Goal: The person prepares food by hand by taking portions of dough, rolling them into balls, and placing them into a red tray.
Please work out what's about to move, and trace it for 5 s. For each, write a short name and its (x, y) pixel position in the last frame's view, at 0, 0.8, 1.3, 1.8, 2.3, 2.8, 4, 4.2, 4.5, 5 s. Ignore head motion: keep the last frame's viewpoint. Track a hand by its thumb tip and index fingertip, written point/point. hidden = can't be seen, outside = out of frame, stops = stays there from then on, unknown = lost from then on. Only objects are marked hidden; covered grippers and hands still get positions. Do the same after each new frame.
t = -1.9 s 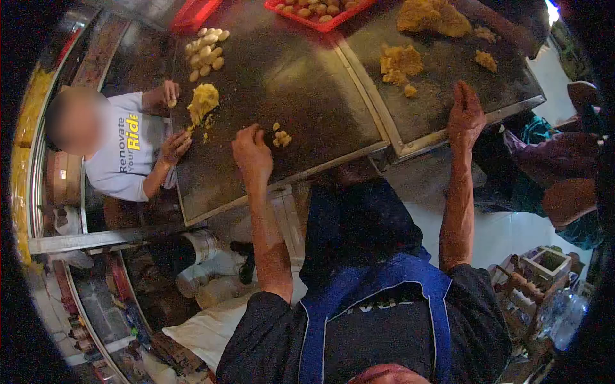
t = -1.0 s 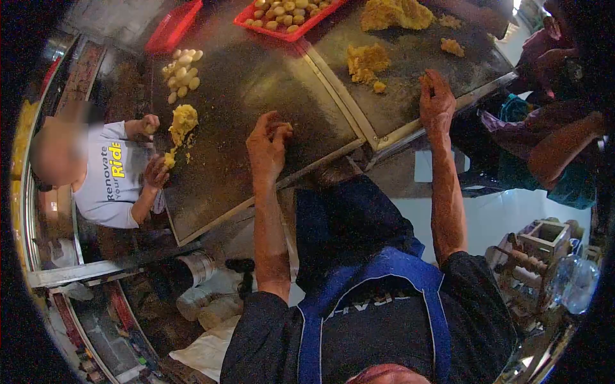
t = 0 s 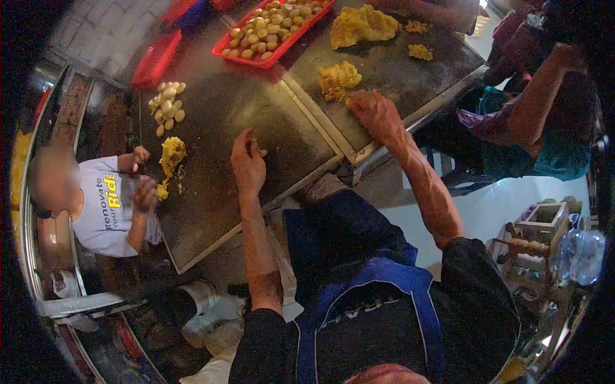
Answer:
small yellow dough lump: (348, 100) (366, 96) (364, 100) (363, 104) hidden hidden hidden hidden hidden hidden
left hand: (256, 141)/(253, 138) (262, 132)/(262, 131) (253, 134)/(258, 131) (224, 156)/(224, 148) (295, 151)/(290, 150) (309, 114)/(302, 104) (302, 125)/(293, 119) (305, 125)/(297, 118) (302, 129)/(296, 122) (272, 144)/(270, 142)
right hand: (357, 104)/(352, 92) (370, 98)/(369, 91) (335, 111)/(338, 93) (259, 154)/(256, 145) (365, 109)/(362, 89) (356, 108)/(351, 98) (373, 102)/(369, 95) (372, 111)/(376, 106) (378, 102)/(374, 95) (341, 129)/(340, 115)

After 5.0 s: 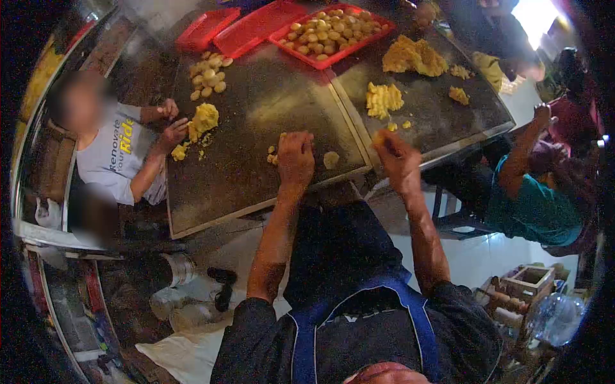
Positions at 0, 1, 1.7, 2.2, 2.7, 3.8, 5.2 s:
round pale dough ball: (331, 160) hidden hidden hidden (326, 146) hidden hidden
left hand: (310, 140)/(308, 138) (334, 153)/(336, 150) (338, 145)/(333, 137) (341, 143)/(339, 142) (341, 140)/(335, 139) (324, 132)/(326, 137) (295, 134)/(303, 150)
right hand: (379, 144)/(382, 132) (329, 168)/(325, 151) (340, 159)/(332, 137) (344, 160)/(331, 144) (340, 151)/(338, 126) (393, 108)/(393, 100) (385, 155)/(379, 139)

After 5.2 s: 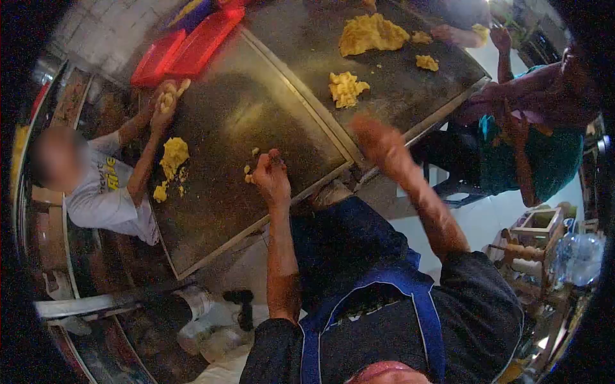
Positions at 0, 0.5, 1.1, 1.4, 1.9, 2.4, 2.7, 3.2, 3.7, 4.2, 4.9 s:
round pale dough ball: hidden hidden hidden hidden (319, 154) (319, 153) (305, 152) (196, 39) (213, 49) (219, 51) (267, 53)
left hand: (265, 149)/(278, 162) (276, 150)/(280, 167) (285, 151)/(284, 161) (295, 158)/(299, 156) (319, 153)/(316, 149) (312, 125)/(292, 111) (314, 148)/(292, 131) (190, 45)/(193, 44) (242, 100)/(221, 94) (230, 54)/(215, 50) (264, 50)/(268, 51)
right hand: (364, 145)/(353, 130) (371, 117)/(371, 103) (385, 109)/(381, 101) (388, 107)/(388, 101) (390, 103)/(390, 99) (390, 102)/(389, 97) (390, 103)/(389, 97) (385, 111)/(386, 106) (387, 107)/(386, 101) stops

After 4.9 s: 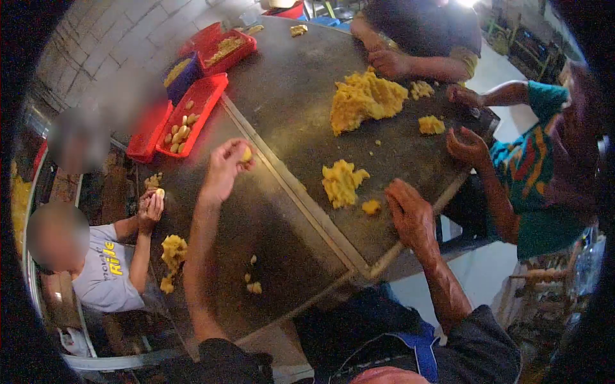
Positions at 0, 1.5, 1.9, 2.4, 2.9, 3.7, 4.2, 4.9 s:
round pale dough ball: (246, 154) (282, 237) stops
left hand: (242, 148)/(248, 146) (299, 276)/(294, 274) (321, 279)/(312, 275) (315, 232)/(302, 227) (328, 244)/(319, 241) (306, 279)/(302, 276) (236, 264)/(235, 254) (280, 249)/(279, 240)
right hand: (394, 199)/(392, 191) (367, 216)/(359, 202) (373, 220)/(368, 201) (378, 219)/(370, 206) (392, 219)/(388, 204) (324, 293)/(320, 286) (316, 309)/(309, 294) (316, 322)/(296, 309)

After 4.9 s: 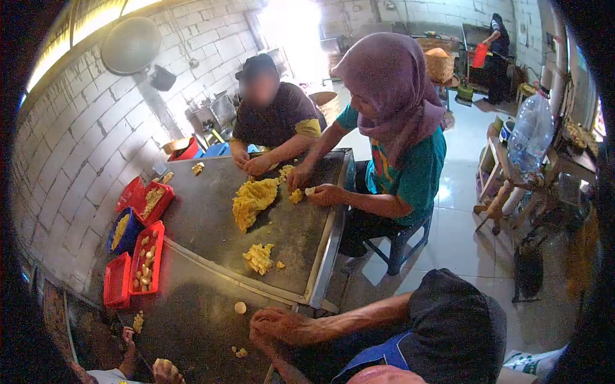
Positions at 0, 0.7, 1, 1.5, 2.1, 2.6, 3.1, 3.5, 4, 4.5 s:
left hand: (249, 322)/(246, 318) (265, 317)/(270, 316) (270, 314)/(262, 316) (273, 311)/(265, 312) (270, 314)/(258, 306) (277, 310)/(269, 317) (265, 313)/(267, 316) (262, 310)/(261, 309) (272, 308)/(266, 312) (263, 309)/(267, 313)
right hand: (273, 335)/(255, 331) (269, 329)/(255, 325) (268, 312)/(257, 306) (270, 314)/(247, 311) (259, 327)/(253, 323) (277, 265)/(268, 260) (269, 325)/(254, 319) (263, 319)/(249, 310) (274, 287)/(269, 280) (268, 259)/(263, 247)

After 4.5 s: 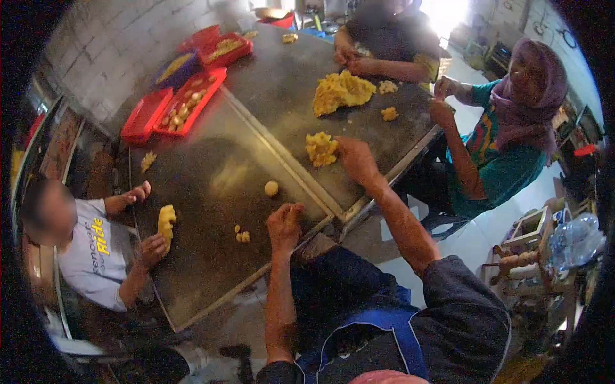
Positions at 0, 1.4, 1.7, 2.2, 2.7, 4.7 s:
left hand: (300, 204)/(300, 210) (304, 212)/(301, 205) (303, 214)/(297, 206) (302, 205)/(301, 211) (305, 207)/(302, 211) (295, 220)/(294, 226)
right hand: (333, 155)/(334, 141) (300, 227)/(293, 207) (304, 229)/(290, 210) (322, 169)/(336, 143) (339, 181)/(328, 167) (348, 174)/(341, 162)

